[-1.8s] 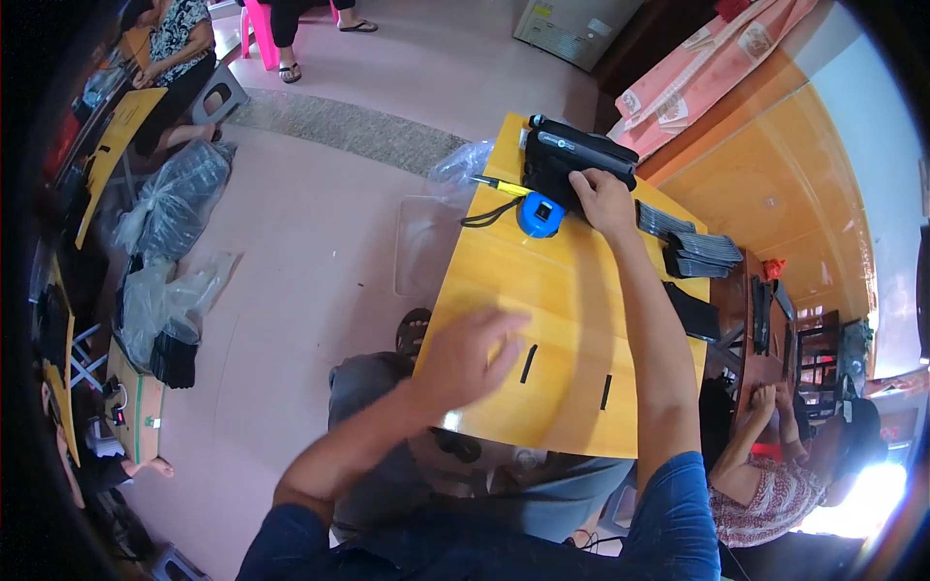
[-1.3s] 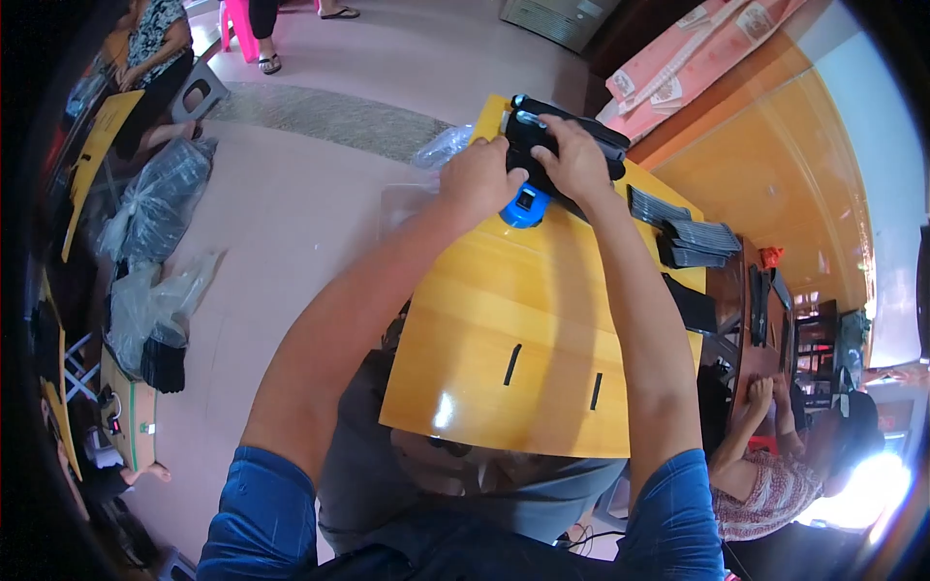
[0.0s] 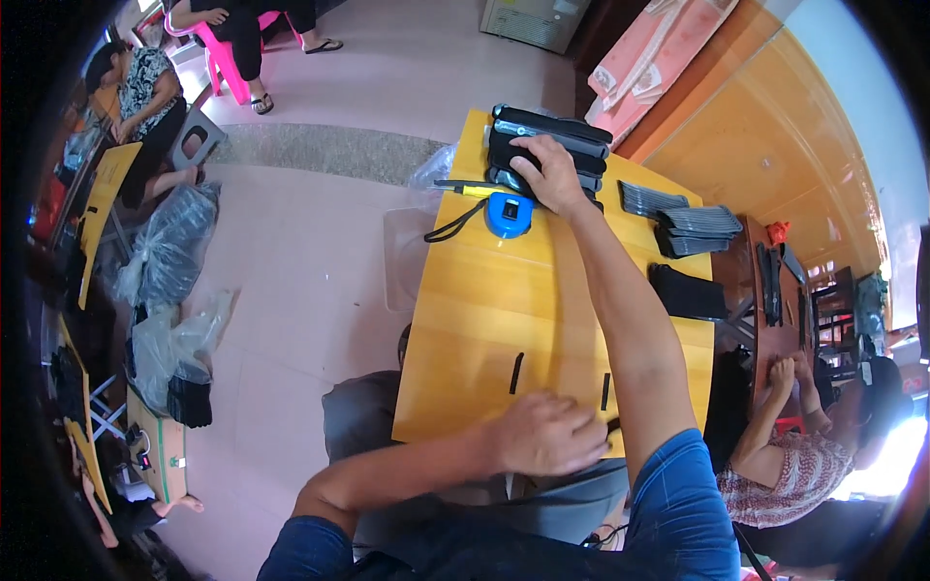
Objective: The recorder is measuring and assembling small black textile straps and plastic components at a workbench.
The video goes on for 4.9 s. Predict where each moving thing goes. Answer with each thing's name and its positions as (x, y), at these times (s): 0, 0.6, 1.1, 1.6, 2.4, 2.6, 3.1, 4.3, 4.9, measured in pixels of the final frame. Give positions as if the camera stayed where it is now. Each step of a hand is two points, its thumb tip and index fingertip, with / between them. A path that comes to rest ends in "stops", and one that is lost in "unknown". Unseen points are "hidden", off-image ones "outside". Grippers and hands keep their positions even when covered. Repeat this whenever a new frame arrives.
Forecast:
black strap with rounded end: (612, 424) (528, 422) (526, 472) (523, 490) (537, 492) (537, 504) (565, 454) (544, 430) (540, 436)
left hand: (601, 446)/(581, 437) (477, 414)/(466, 428) (496, 463)/(495, 470) (497, 480)/(497, 484) (504, 476)/(507, 476) (498, 467)/(503, 468) (523, 488)/(518, 468) (442, 231)/(441, 216) (465, 183)/(464, 181)
right hand: (515, 160)/(516, 143) (531, 399)/(528, 357) (538, 484)/(536, 466) (540, 497)/(524, 492) (542, 485)/(524, 475) (540, 491)/(518, 492) (601, 442)/(582, 429) (512, 429)/(516, 419) (509, 435)/(516, 422)

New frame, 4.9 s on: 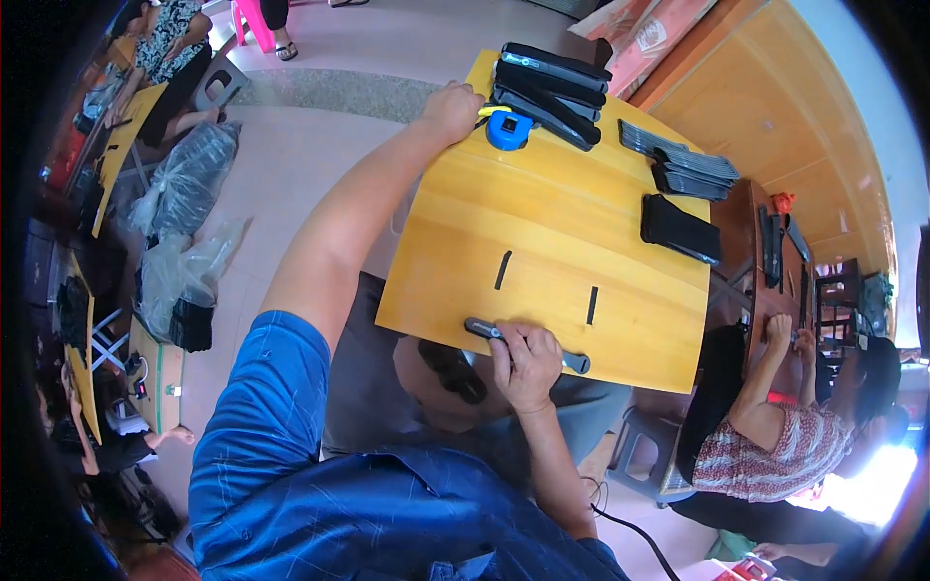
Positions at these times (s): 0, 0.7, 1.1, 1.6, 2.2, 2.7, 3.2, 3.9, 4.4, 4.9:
yellow utility knife: (490, 110) (360, 310) (380, 404) (430, 382) (482, 356) (480, 347) (488, 363) (490, 359) stops
left hand: (472, 109)/(472, 108) (349, 289)/(367, 278) (408, 374)/(409, 352) (481, 350)/(478, 338) (484, 343)/(488, 331) (488, 337)/(485, 322) (491, 355)/(504, 357) (497, 348)/(497, 353) (494, 349)/(488, 355) (495, 347)/(489, 348)
right hand: (494, 341)/(502, 326) (510, 321)/(509, 314) (515, 321)/(511, 311) (511, 324)/(512, 316) (511, 327)/(513, 321) stops

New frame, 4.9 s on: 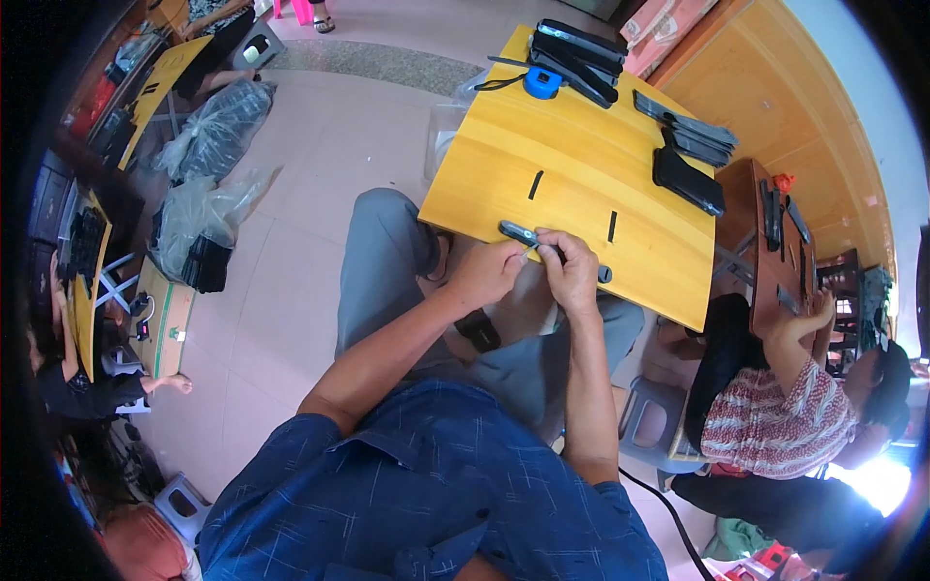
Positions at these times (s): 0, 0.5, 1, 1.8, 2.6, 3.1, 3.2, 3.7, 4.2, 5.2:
yellow utility knife: (525, 253) (526, 252) (523, 245) hidden hidden hidden hidden hidden hidden (497, 243)
left hand: (523, 260)/(517, 265) (524, 256)/(515, 262) (520, 253)/(510, 222) (517, 261)/(511, 218) (518, 256)/(513, 218) (514, 258)/(499, 219) (512, 256)/(495, 218) (497, 246)/(498, 222) (492, 238)/(506, 231) (499, 253)/(484, 244)
right hand: (543, 247)/(544, 241) (543, 246)/(545, 241) (541, 248)/(545, 243) (544, 247)/(546, 245) (542, 248)/(545, 246) (543, 251)/(543, 249) (543, 251)/(543, 249) (542, 252)/(542, 250) (545, 253)/(544, 252) (523, 232)/(527, 234)

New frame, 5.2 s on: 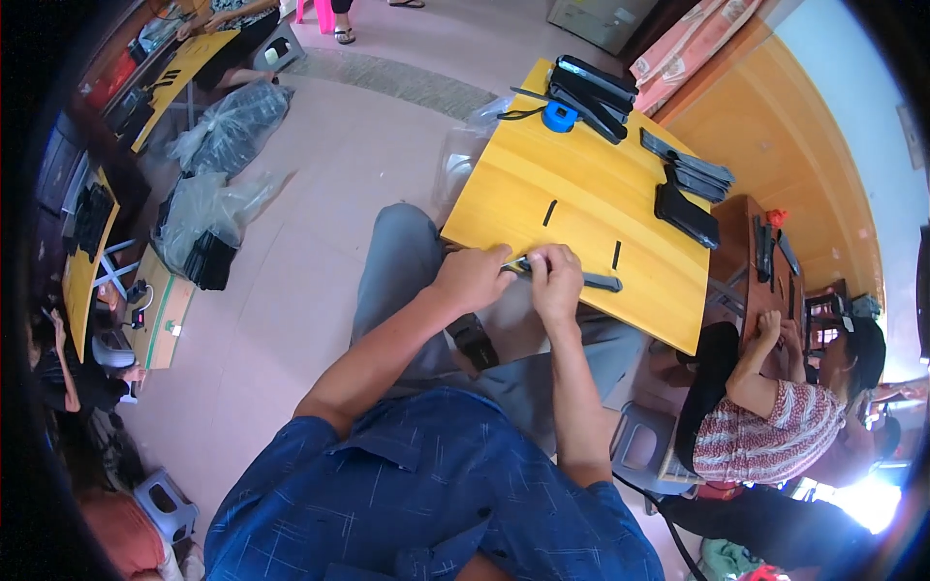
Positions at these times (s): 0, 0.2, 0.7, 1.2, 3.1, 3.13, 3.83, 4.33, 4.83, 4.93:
black strap with rounded end: (570, 276) (583, 286) (572, 289) (693, 306) (680, 248) stops
black strap with rounded end: hidden hidden hidden (530, 332) (546, 265) stops
yellow utility knife: (510, 264) (499, 259) (541, 297) (469, 344) hidden hidden (506, 267) stops
left hand: (511, 274)/(498, 265) (524, 274)/(496, 278) (568, 312)/(546, 317) (494, 357)/(472, 355) (490, 240)/(482, 253) (482, 238)/(474, 249) (499, 273)/(500, 265) (505, 269)/(508, 264) (510, 275)/(509, 266) (511, 275)/(510, 265)
right hand: (535, 255)/(539, 257) (555, 264)/(560, 270) (587, 281)/(582, 286) (726, 303)/(719, 292) (532, 263)/(530, 253) stops

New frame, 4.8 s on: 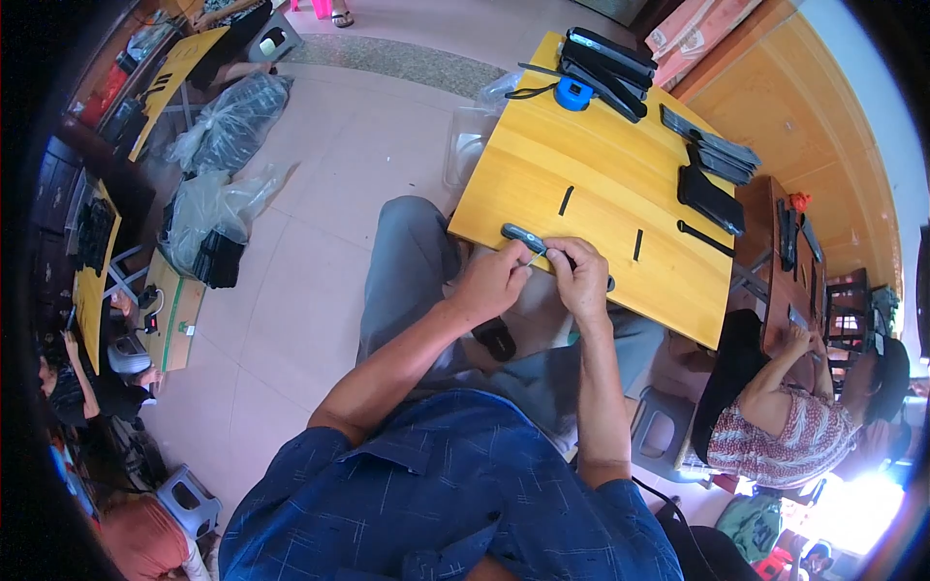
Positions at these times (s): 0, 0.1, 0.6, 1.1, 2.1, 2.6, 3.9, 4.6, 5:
left hand: (525, 269)/(523, 259) (525, 269)/(524, 258) (523, 266)/(529, 252) (523, 263)/(527, 252) (522, 261)/(527, 238) (523, 258)/(517, 259) (520, 256)/(522, 251) (520, 251)/(514, 248) (514, 254)/(507, 255)

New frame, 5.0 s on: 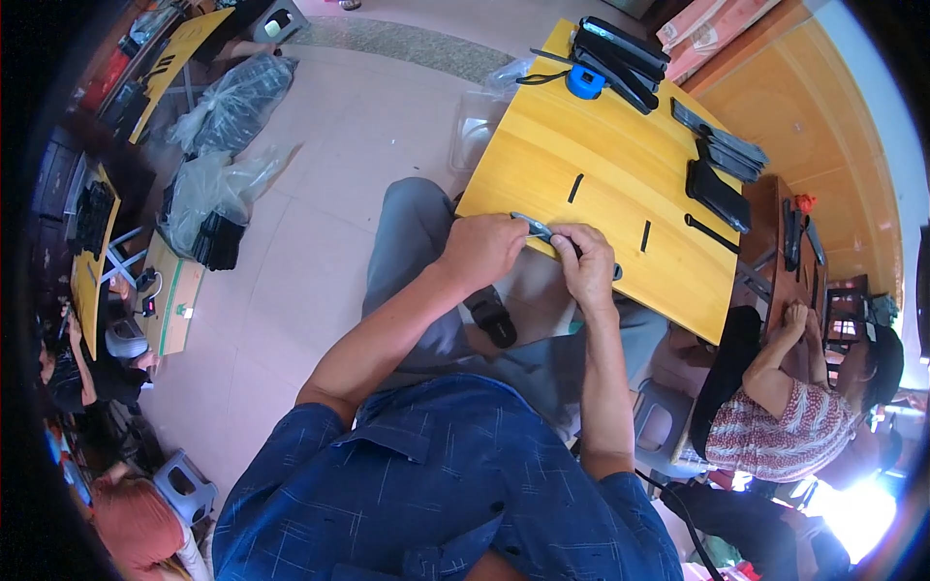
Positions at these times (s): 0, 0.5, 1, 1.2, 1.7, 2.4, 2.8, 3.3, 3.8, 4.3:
left hand: (522, 239)/(515, 239) (523, 240)/(516, 240) (526, 238)/(518, 239) (527, 236)/(518, 230) (520, 239)/(508, 228) (496, 226)/(502, 222) (498, 218)/(508, 214) (503, 224)/(512, 221) (503, 219)/(513, 219) (502, 219)/(501, 219)
right hand: (556, 238)/(556, 232) (556, 238)/(554, 230) (554, 240)/(554, 231) (553, 240)/(553, 233) (548, 245)/(551, 237) (547, 245)/(549, 238) (547, 246)/(550, 239) (546, 241)/(550, 232) (521, 240)/(527, 228) (521, 236)/(530, 228)

